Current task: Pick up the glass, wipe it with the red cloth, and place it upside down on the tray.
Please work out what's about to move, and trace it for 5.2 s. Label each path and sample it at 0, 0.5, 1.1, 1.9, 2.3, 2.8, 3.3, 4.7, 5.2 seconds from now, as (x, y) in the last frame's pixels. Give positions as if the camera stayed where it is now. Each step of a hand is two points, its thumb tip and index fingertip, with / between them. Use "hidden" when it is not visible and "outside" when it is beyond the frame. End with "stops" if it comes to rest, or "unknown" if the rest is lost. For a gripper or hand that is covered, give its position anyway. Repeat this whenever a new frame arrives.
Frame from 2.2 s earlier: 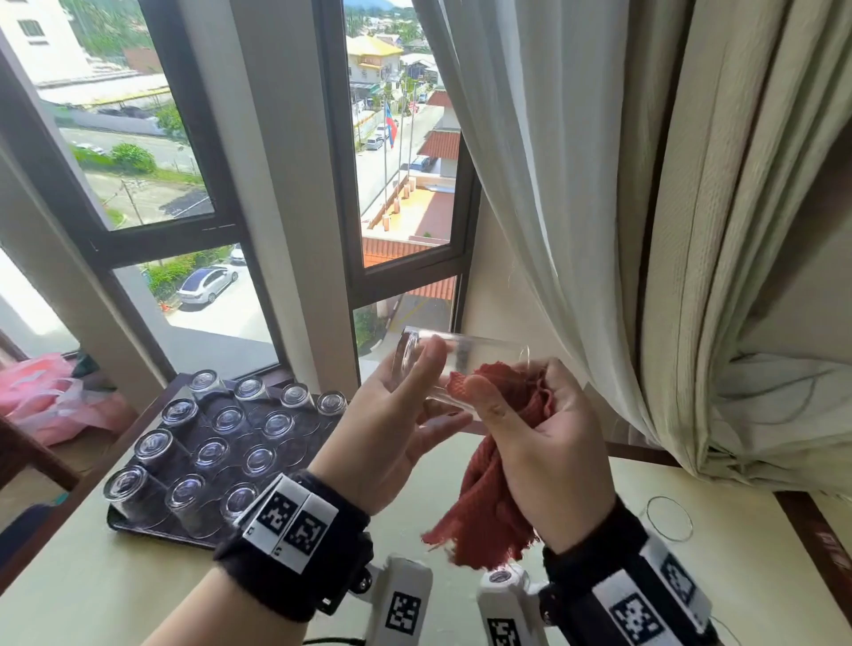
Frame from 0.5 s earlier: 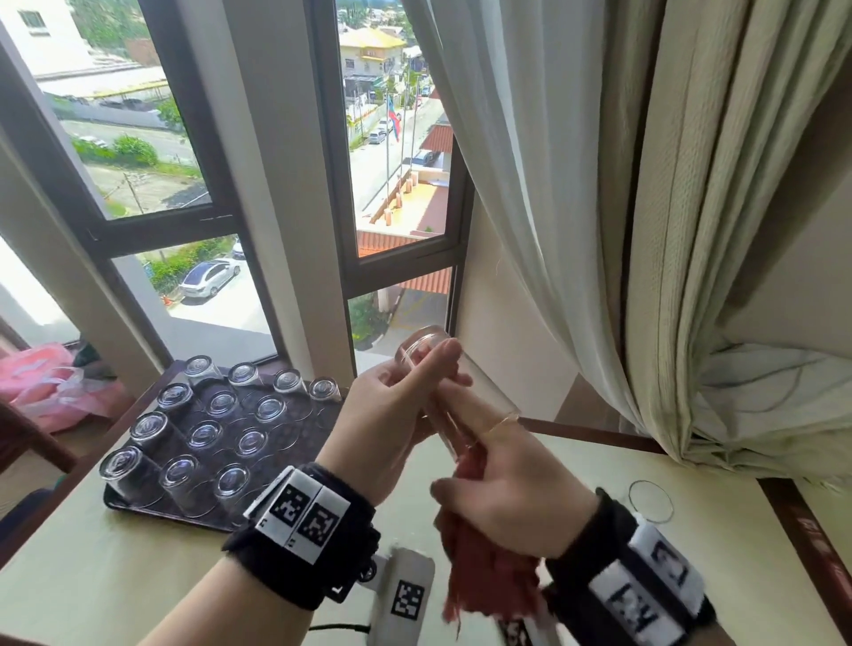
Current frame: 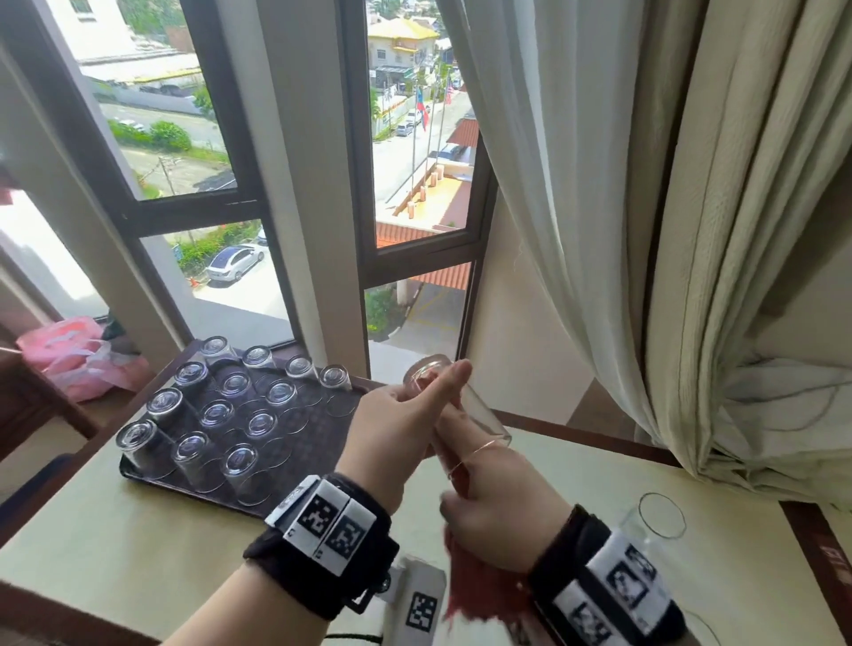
clear drinking glass: (457, 416) (412, 402) (305, 361) (320, 411) stops
clear drinking glass: (651, 523) (651, 523) (651, 523) (651, 523) (651, 523) (651, 523) (651, 523) (515, 447) (425, 371)
red cloth: (479, 573) (507, 495) (413, 506) (431, 555) (436, 562) (468, 565) (676, 636) (576, 412) (442, 396)
left hand: (474, 370)/(456, 402) (420, 407)/(401, 372) (339, 361)/(309, 335) (331, 418)/(314, 387) (338, 425)/(319, 388) (360, 403)/(314, 367) (602, 507)/(588, 459) (507, 438)/(491, 393) (417, 375)/(421, 335)
right hand: (453, 487)/(393, 389) (443, 409)/(421, 414) (403, 454)/(415, 466) (425, 512)/(437, 523) (430, 523)/(439, 530) (461, 563)/(480, 513) (665, 612)/(699, 584) (587, 389)/(606, 360) (463, 363)/(457, 333)

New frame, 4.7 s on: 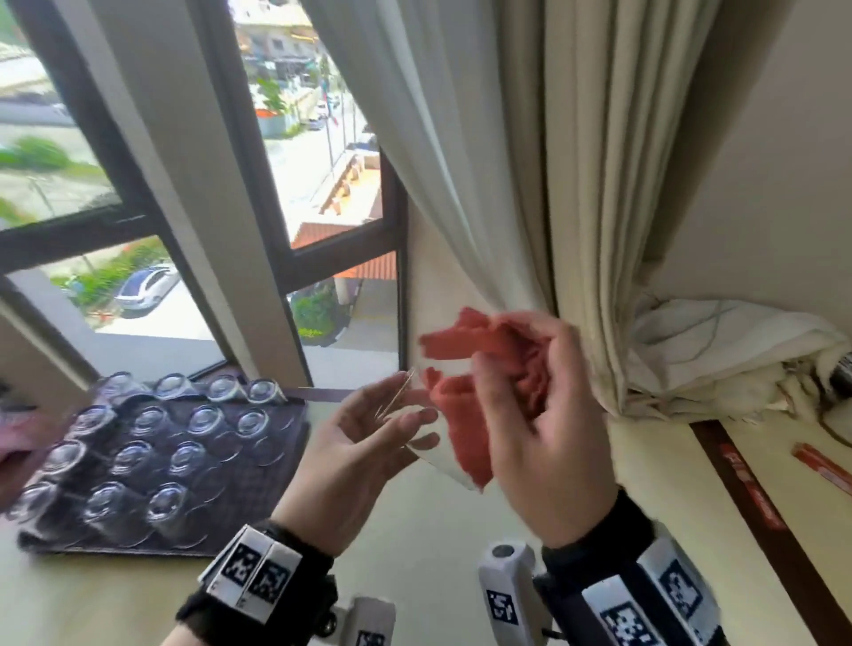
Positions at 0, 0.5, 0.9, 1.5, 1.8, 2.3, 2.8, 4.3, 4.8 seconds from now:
clear drinking glass: (437, 429) (334, 371) (320, 362) (318, 359) (321, 364) (305, 362) (313, 400) (310, 372) (362, 469)
red cloth: (477, 384) (345, 393) (341, 396) (304, 366) (341, 383) (348, 489) (328, 470) (298, 432) (410, 357)
left hand: (418, 422)/(411, 380) (319, 377)/(325, 335) (302, 372)/(306, 318) (296, 334)/(309, 313) (237, 324)/(293, 308) (219, 290)/(313, 317) (287, 328)/(351, 366) (253, 297)/(340, 336) (350, 387)/(388, 445)
right hand: (483, 360)/(498, 329) (358, 356)/(354, 327) (363, 365)/(357, 333) (316, 353)/(323, 296) (357, 373)/(352, 323) (372, 413)/(350, 387) (330, 462)/(310, 388) (322, 476)/(315, 426) (455, 317)/(454, 310)

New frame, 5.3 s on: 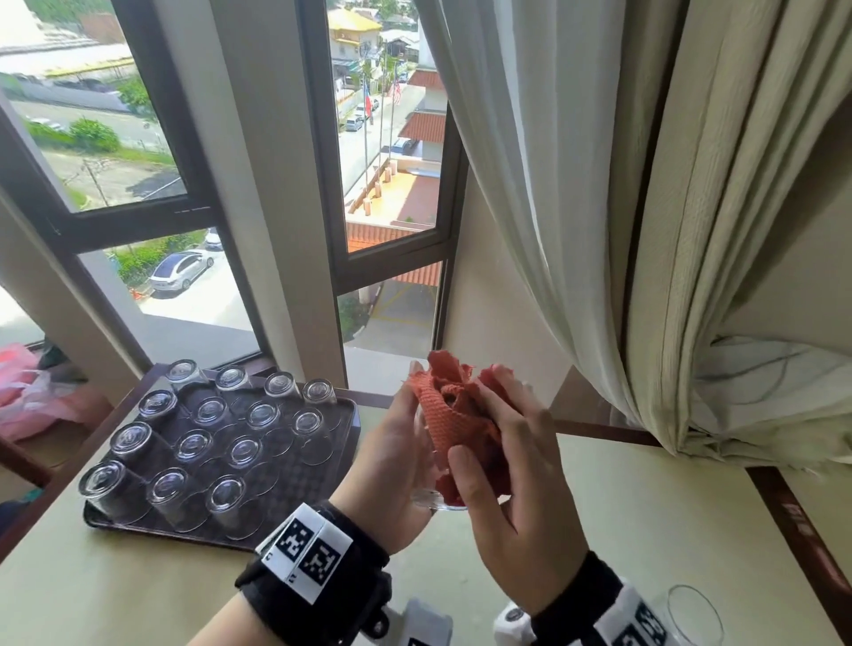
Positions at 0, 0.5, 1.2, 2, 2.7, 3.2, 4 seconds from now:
clear drinking glass: (434, 453) (449, 427) (437, 402) (462, 413) (441, 408) (444, 401) (467, 404)
red cloth: (457, 420) (490, 391) (442, 420) (493, 350) (461, 466) (464, 462) (486, 343)
left hand: (422, 367)/(479, 392) (447, 352)/(487, 376) (413, 333)/(465, 369) (418, 337)/(500, 385) (401, 329)/(467, 365) (401, 322)/(474, 372) (435, 323)/(485, 345)
right hand: (459, 450)/(472, 385) (499, 422)/(501, 369) (468, 456)/(470, 389) (507, 382)/(517, 331) (491, 482)/(483, 427) (495, 479)/(491, 424) (511, 377)/(511, 327)

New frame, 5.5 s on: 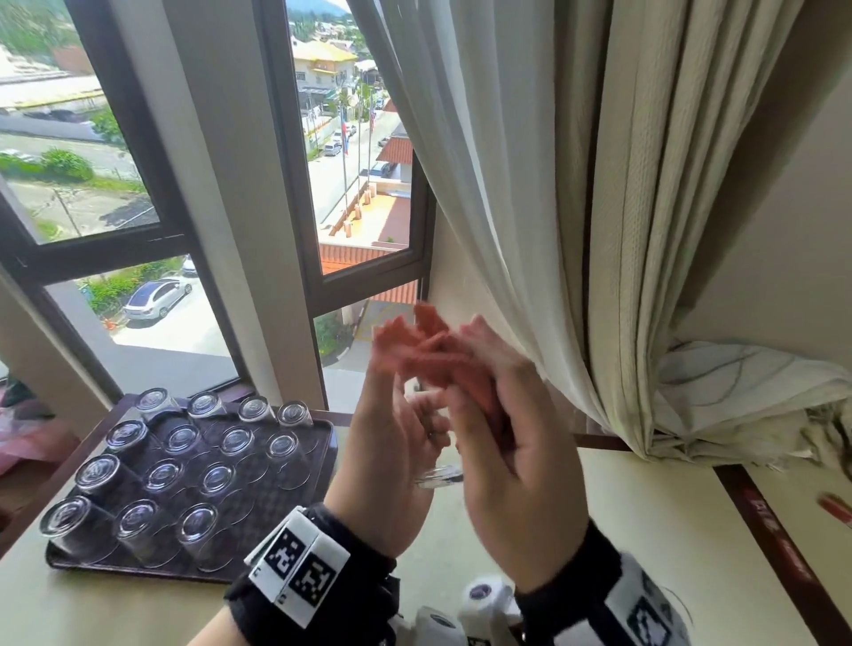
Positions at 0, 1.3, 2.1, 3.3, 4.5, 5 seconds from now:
clear drinking glass: (431, 420) (459, 336) (465, 348) (495, 437) (425, 343) (431, 331)
red cloth: (442, 360) (541, 378) (544, 330) (552, 391) (431, 422) (460, 402)
left hand: (405, 342)/(455, 358) (503, 357)/(424, 313) (509, 354)/(429, 310) (505, 433)/(499, 452) (442, 356)/(455, 373) (435, 320)/(479, 355)
right hand: (458, 393)/(462, 342) (568, 365)/(550, 336) (568, 301)/(523, 314) (579, 356)/(590, 346) (449, 434)/(408, 375) (449, 394)/(437, 350)

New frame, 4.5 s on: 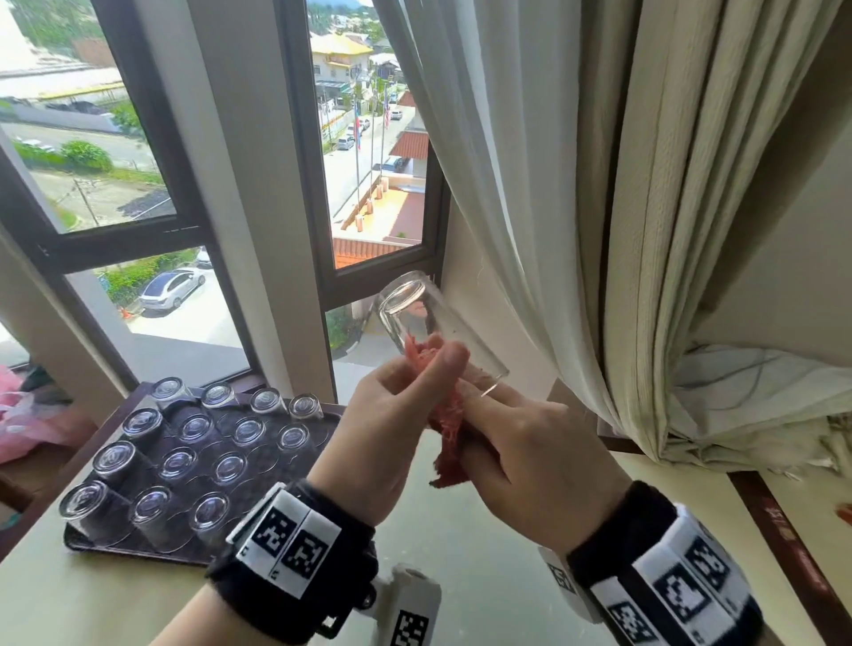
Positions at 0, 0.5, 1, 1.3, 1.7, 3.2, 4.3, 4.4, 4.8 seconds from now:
clear drinking glass: (441, 340) (449, 328) (462, 331) (487, 341) (487, 350) (452, 363) (453, 354) (457, 357) (468, 373)
red cloth: (446, 420) (478, 401) (456, 390) (482, 398) (487, 401) (475, 418) (487, 410) (487, 411) (459, 423)
left hand: (459, 353)/(470, 371) (455, 317)/(495, 353) (468, 329)/(500, 353) (512, 359)/(507, 378) (517, 372)/(509, 381) (465, 377)/(478, 385) (421, 329)/(464, 328) (428, 327)/(472, 330) (440, 349)/(464, 350)
right hand: (464, 432)/(423, 371) (467, 392)/(454, 348) (480, 398)/(449, 354) (460, 471)/(441, 354) (471, 452)/(434, 362) (450, 470)/(422, 372) (467, 444)/(443, 364) (477, 427)/(446, 353) (449, 466)/(428, 343)

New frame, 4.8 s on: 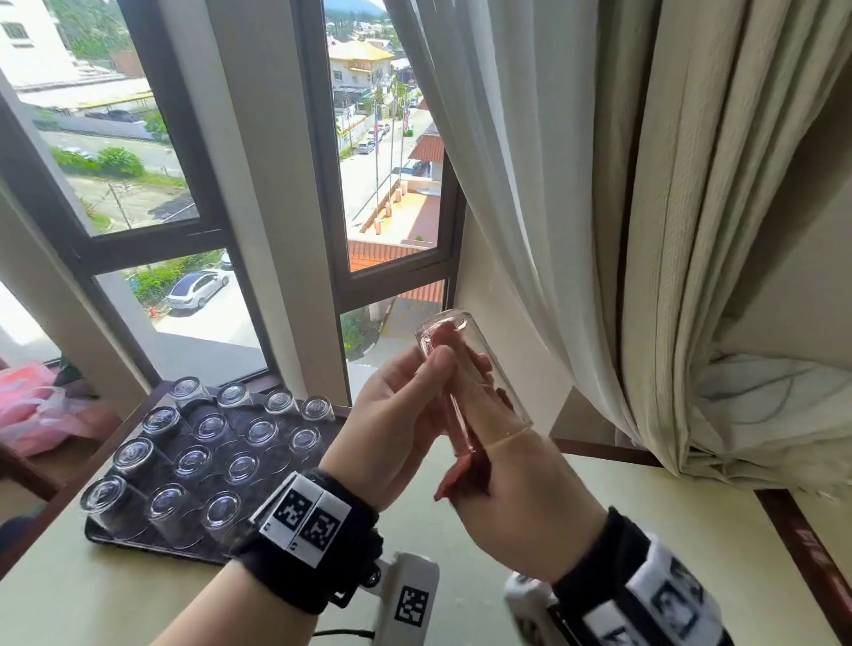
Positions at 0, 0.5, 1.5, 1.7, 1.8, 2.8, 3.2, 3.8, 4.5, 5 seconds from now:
clear drinking glass: (474, 381) (484, 393) (482, 436) (442, 433) (428, 434) (255, 490) (278, 492) (287, 489) (289, 486) (295, 486)
red cloth: (463, 433) (469, 445) (520, 496) (458, 506) (450, 513) (421, 502) (395, 557) (391, 637) (417, 642) (510, 627)
left hand: (446, 356)/(472, 357) (461, 358)/(466, 365) (448, 415)/(438, 369) (419, 409)/(417, 402) (407, 412)/(399, 405) (285, 487)/(256, 457) (303, 494)/(281, 464) (304, 495)/(283, 465) (306, 495)/(285, 464) (405, 502)/(375, 470)
right hand: (454, 476)/(433, 351) (474, 464)/(434, 357) (542, 412)/(466, 408) (437, 475)/(413, 435) (437, 473)/(398, 423) (367, 529)/(378, 531) (385, 610)/(370, 557) (394, 617)/(402, 617) (424, 628)/(431, 618) (518, 615)/(525, 615)

